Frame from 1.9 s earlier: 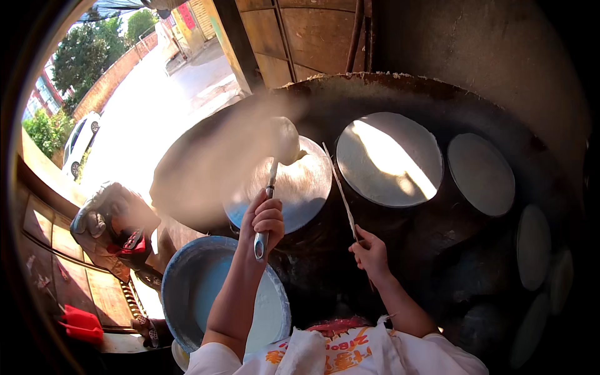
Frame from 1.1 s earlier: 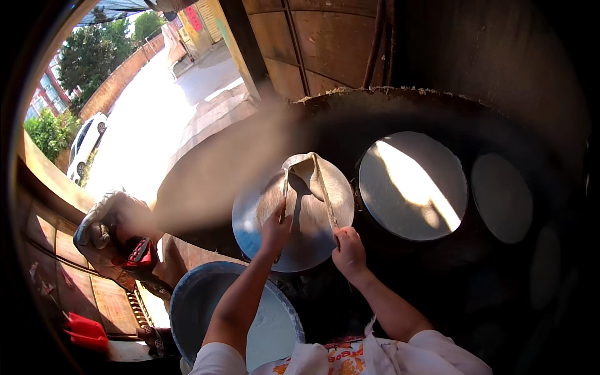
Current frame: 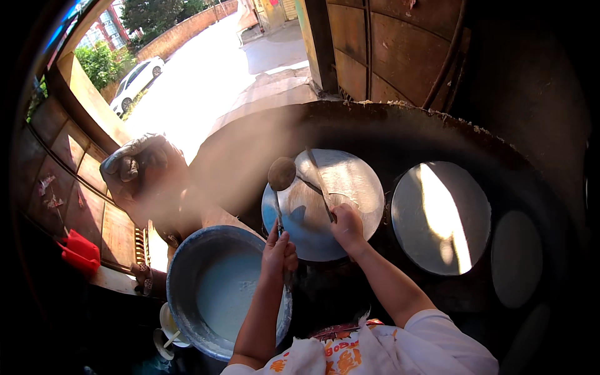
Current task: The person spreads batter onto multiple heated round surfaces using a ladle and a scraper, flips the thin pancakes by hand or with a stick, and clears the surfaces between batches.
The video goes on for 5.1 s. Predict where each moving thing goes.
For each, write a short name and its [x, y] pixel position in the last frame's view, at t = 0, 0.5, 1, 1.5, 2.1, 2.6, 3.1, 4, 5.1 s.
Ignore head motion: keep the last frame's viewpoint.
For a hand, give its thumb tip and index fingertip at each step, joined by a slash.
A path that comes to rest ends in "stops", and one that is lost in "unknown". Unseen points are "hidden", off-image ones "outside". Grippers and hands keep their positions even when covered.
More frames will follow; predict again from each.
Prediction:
metal ladle: [278, 206] [277, 215] [252, 233] [255, 223] [272, 226] [209, 248] [210, 275] [330, 206] [308, 204]
long wooden scraper stick: [322, 187] [311, 189] [316, 204] [313, 182] [342, 196] [269, 226] [332, 242] [359, 205] [368, 228]
left hand: [286, 235]/[280, 220] [292, 242]/[279, 227] [281, 266]/[256, 248] [283, 258]/[260, 240] [276, 251]/[279, 268] [227, 295]/[212, 261] [225, 319]/[210, 282] [334, 267]/[323, 231] [316, 209]/[313, 211]
right hand: [337, 217]/[332, 209] [341, 217]/[334, 210] [360, 214]/[348, 208] [351, 196]/[341, 189] [376, 219]/[369, 213] [270, 248]/[273, 243] [326, 254]/[331, 245] [378, 239]/[376, 232] [376, 270]/[377, 262]

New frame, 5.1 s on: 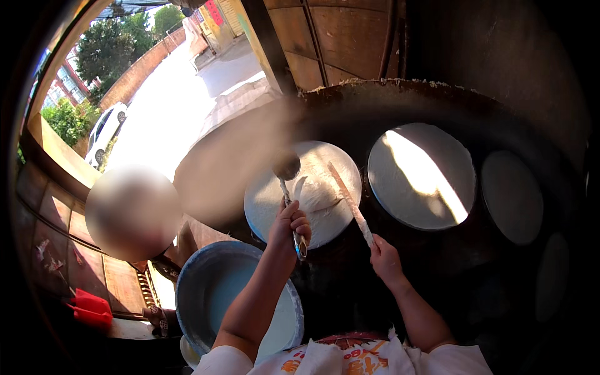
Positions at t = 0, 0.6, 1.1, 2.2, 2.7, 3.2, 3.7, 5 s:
metal ladle: [286, 194] [216, 259] [272, 304] hidden hidden hidden hidden hidden
long wooden scraper stick: [352, 206] [296, 238] [343, 261] [495, 214] [492, 182] [499, 165] [440, 133] hidden
thin round pancake: [421, 175] [421, 175] [421, 175] [430, 154] [427, 157] [415, 166] [420, 175] [564, 256]
left hand: [295, 197]/[293, 200] [208, 271]/[213, 298] [268, 298]/[277, 300] [429, 173]/[426, 169] [453, 191]/[459, 188] [407, 187]/[419, 180] [377, 224]/[387, 211] [537, 272]/[547, 272]
right hand: [372, 244]/[370, 237] [329, 265]/[327, 255] [373, 288]/[372, 276] [509, 266]/[510, 256] [512, 232]/[510, 225] [510, 219]/[508, 216] [452, 155]/[456, 154] [561, 293]/[558, 300]

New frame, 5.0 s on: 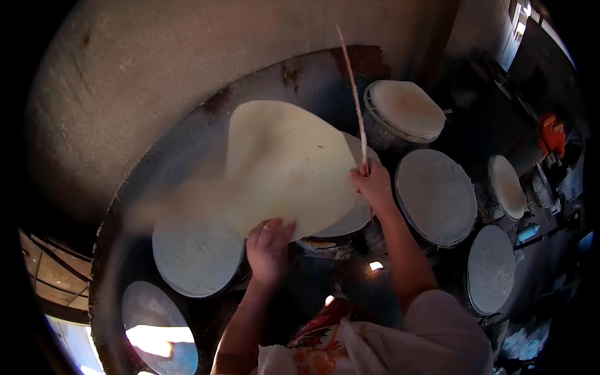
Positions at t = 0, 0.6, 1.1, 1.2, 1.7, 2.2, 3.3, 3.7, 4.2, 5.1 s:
long wooden scraper stick: [358, 111] [386, 177] [318, 130] [312, 131] [308, 246] [394, 41] [453, 201] [448, 187] [451, 206] [448, 220]
thin round pancake: [291, 171] [305, 189] [310, 187] [313, 186] [319, 194] [353, 120] [405, 108] stops
thin round pancake: [349, 214] hidden hidden hidden [324, 186] hidden hidden hidden hidden hidden
left hand: [280, 246]/[287, 229] [289, 248]/[301, 233] [312, 254]/[319, 232] [307, 236]/[308, 213] [264, 189]/[264, 177] [337, 56]/[333, 56] [389, 149]/[399, 136] [410, 185]/[421, 172] [395, 211]/[405, 198] [422, 240]/[432, 230]
right hand: [347, 175]/[356, 181] [411, 197]/[410, 190] [346, 157]/[350, 156] [346, 158]/[349, 156] [368, 226]/[360, 204] [415, 95]/[416, 97] [458, 242]/[460, 234] [448, 219]/[449, 214] [451, 240]/[450, 237] [453, 254]/[452, 250]

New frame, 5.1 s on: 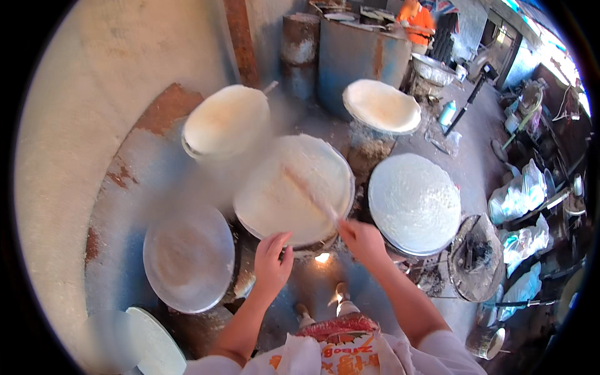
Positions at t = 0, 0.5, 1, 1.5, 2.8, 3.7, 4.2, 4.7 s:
long wooden scraper stick: [314, 199] [282, 244] [169, 304] [171, 293] [102, 302] [430, 77] [406, 116] [377, 241]
thin round pancake: [157, 343] [157, 343] [157, 343] [153, 352] [171, 342] [384, 89] [380, 105] [380, 105]
left hand: [288, 246]/[290, 232] [292, 302]/[282, 291] [194, 373]/[181, 371] [194, 355]/[181, 354] [161, 354]/[142, 352] [358, 101]/[360, 99] [300, 126]/[303, 110] [310, 248]/[306, 233]
right hand: [345, 226]/[344, 221] [347, 258]/[337, 249] [208, 300]/[199, 294] [199, 270]/[185, 271] [152, 314]/[151, 310] [420, 105]/[422, 106] [426, 142]/[423, 137] [421, 243]/[416, 233]

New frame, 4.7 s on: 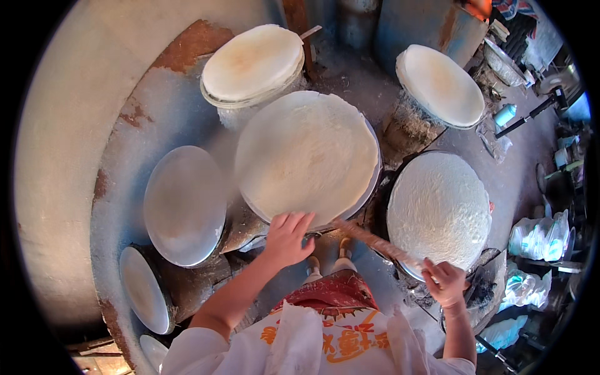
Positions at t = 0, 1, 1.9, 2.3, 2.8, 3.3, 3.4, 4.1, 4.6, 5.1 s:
long wooden scraper stick: [386, 248] [389, 65] [507, 80] [462, 136] [154, 335] outside outside outside outside hidden
thin round pancake: [306, 159] [332, 135] [447, 89] [439, 85] stops
left hand: [310, 234]/[311, 218] [318, 117]/[310, 102] [324, 121]/[333, 104] [243, 236]/[238, 217] outside outside outside outside outside unknown
right hand: [429, 270]/[429, 259] [400, 147]/[397, 147] [478, 108]/[481, 110] [475, 102]/[477, 104] [211, 350]/[237, 348] outside outside outside outside outside

